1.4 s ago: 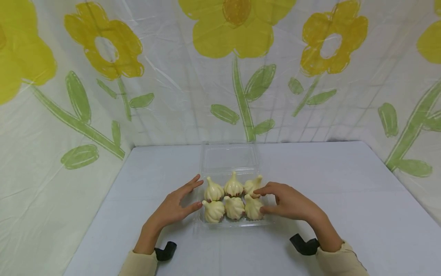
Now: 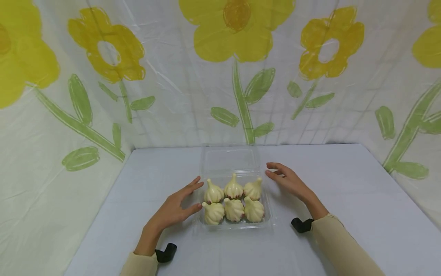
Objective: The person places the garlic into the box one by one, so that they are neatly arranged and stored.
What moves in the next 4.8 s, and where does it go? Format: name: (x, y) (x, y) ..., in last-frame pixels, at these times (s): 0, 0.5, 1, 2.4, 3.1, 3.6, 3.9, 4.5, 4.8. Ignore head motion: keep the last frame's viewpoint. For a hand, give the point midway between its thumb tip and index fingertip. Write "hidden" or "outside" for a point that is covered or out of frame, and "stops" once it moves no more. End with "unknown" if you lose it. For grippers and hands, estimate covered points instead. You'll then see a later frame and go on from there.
right hand: (264, 169) (257, 162) (254, 160) (257, 153) (260, 159) (263, 167) (266, 174) (267, 186) (268, 188)

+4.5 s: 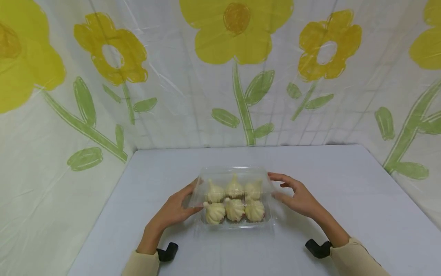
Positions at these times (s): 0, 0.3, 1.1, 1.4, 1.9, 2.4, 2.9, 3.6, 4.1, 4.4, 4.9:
clear plastic clamshell box: (234, 198) (235, 198) (235, 199) (235, 199) (234, 195) (233, 183) (231, 178) (231, 179) (231, 178) (229, 173) (230, 172)
white garlic bulb: (255, 210) (255, 210) (255, 210) (255, 210) (254, 205) (251, 193) (249, 186) (249, 187) (249, 187) (247, 183) (247, 181)
left hand: (199, 192) (198, 190) (197, 189) (199, 194) (200, 191) (198, 182) (198, 181) (195, 184) (197, 192) (194, 185) (195, 187)
right hand: (267, 186) (268, 188) (266, 186) (263, 195) (261, 192) (258, 181) (256, 177) (259, 181) (259, 185) stops

